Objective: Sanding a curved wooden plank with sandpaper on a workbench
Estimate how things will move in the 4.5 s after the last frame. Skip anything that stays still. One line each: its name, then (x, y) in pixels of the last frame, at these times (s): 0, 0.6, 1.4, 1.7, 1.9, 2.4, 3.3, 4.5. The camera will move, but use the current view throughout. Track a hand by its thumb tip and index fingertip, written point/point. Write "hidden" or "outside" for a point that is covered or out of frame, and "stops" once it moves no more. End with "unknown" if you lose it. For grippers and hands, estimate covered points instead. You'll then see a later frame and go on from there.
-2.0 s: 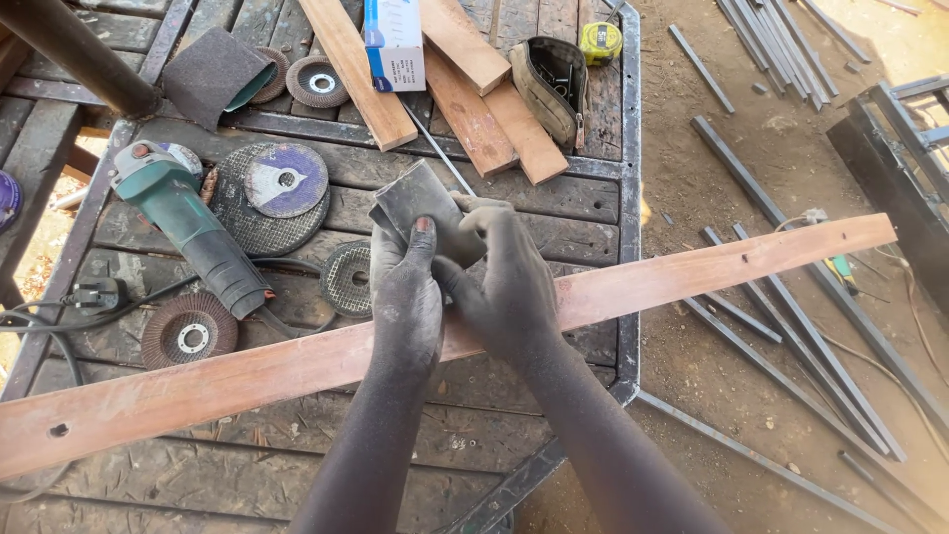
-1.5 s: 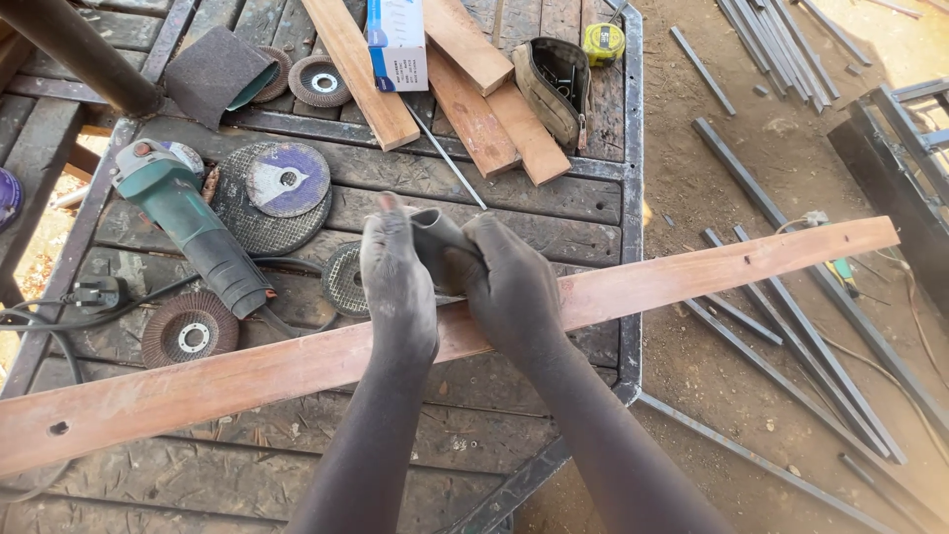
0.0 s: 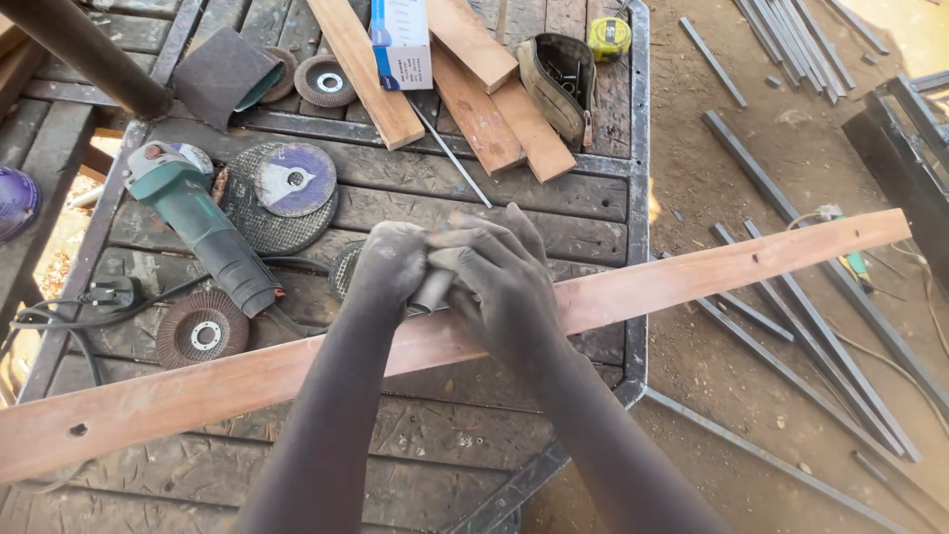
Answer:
long curved wooden plank: (452, 338) (449, 327) (434, 338) (446, 331) (450, 329) (450, 333) (503, 320) (490, 325)
folded grey sandpaper: (434, 285) (685, 244) (558, 308) (575, 296) (580, 286) (627, 276) (752, 280) (683, 278)
left hand: (425, 247)/(435, 258) (385, 383)/(333, 337) (403, 362)/(375, 331) (423, 371)/(372, 328) (423, 365)/(375, 327) (423, 373)/(370, 333) (424, 373)/(372, 337) (396, 359)/(370, 340)
right hand: (442, 284)/(432, 262) (684, 249)/(674, 218) (540, 325)/(533, 305) (570, 322)/(569, 296) (562, 311)/(554, 284) (621, 288)/(613, 269) (738, 276)/(745, 285) (679, 298)/(680, 268)

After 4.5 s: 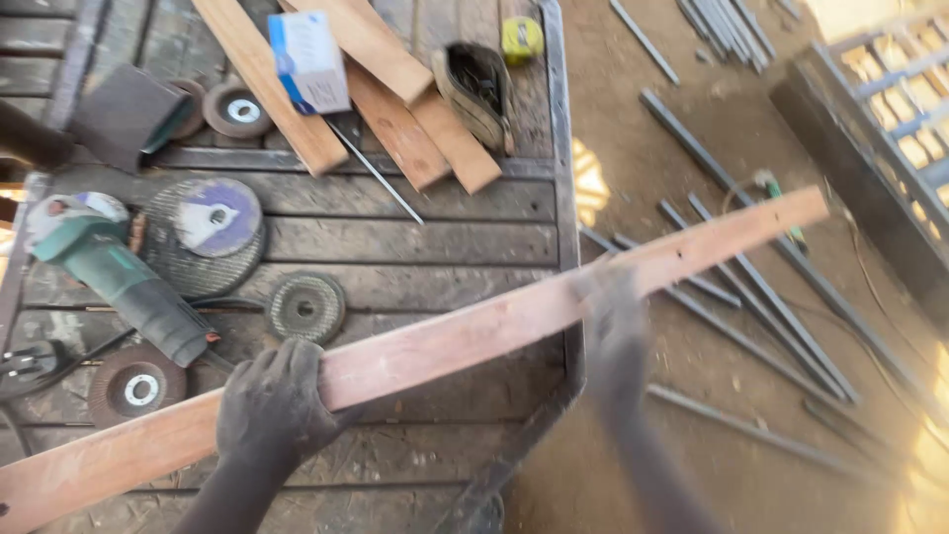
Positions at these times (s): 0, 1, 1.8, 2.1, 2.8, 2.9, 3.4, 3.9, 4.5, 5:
long curved wooden plank: (415, 353) (338, 371) (298, 404) (333, 384) (323, 392) (323, 393) (373, 427) (395, 423) (390, 470) (232, 523)
folded grey sandpaper: (601, 283) (416, 343) (430, 345) (487, 333) (498, 337) (515, 324) (650, 314) (714, 306) (657, 341) (516, 370)
left hand: (341, 389)/(311, 374) (209, 436)/(203, 402) (161, 455)/(158, 438) (198, 466)/(168, 421) (422, 356)/(425, 341) (426, 366)/(424, 343) (379, 474)/(347, 415) (540, 402)/(539, 354) (551, 418)/(544, 378) (391, 469)/(385, 409)
right hand: (598, 303)/(597, 274) (391, 359)/(401, 329) (402, 380)/(415, 345) (474, 348)/(452, 338) (499, 356)/(476, 332) (513, 342)/(486, 335) (642, 317)/(633, 312) (708, 310)/(706, 300) (655, 357)/(651, 330) (518, 389)/(508, 356)

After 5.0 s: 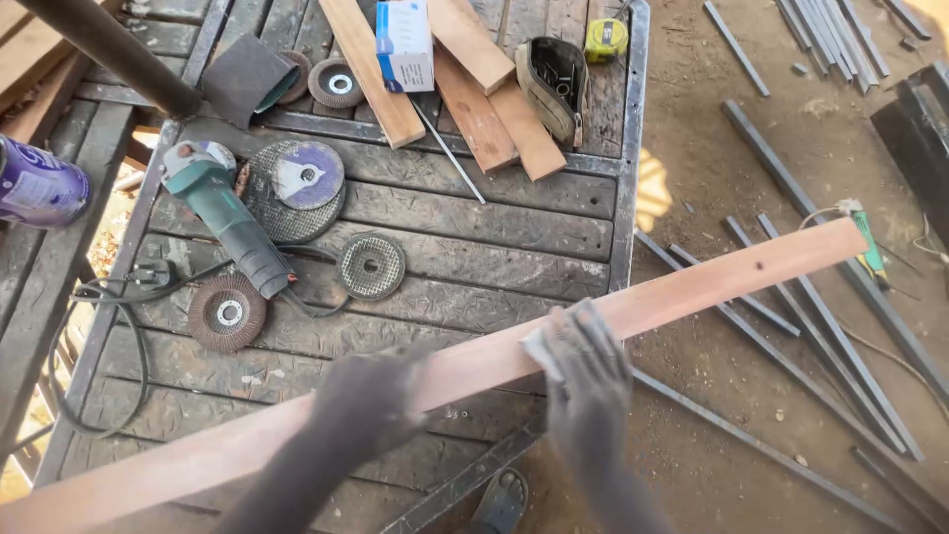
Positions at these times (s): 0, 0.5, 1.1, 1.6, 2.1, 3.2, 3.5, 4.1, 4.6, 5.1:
long curved wooden plank: (297, 427) (385, 386) (316, 410) (309, 408) (345, 395) (562, 336) (562, 331) (567, 327) (551, 328) (557, 332)
folded grey sandpaper: (555, 341) (595, 324) (573, 338) (407, 378) (545, 342) (805, 261) (807, 258) (683, 292) (657, 289) (794, 243)
left hand: (429, 411)/(430, 360) (404, 415)/(374, 364) (324, 452)/(295, 386) (336, 447)/(291, 393) (453, 397)/(447, 331) (564, 367)/(526, 342) (566, 367)/(530, 332) (586, 357)/(537, 329) (554, 360)/(525, 327) (574, 371)/(531, 329)
right hand: (553, 359)/(548, 327) (585, 343)/(566, 331) (565, 351)/(542, 334) (410, 403)/(389, 390) (545, 373)/(520, 345) (796, 267)/(781, 260) (801, 274)/(809, 253) (678, 313)/(679, 279) (665, 312)/(631, 306) (790, 261)/(789, 237)

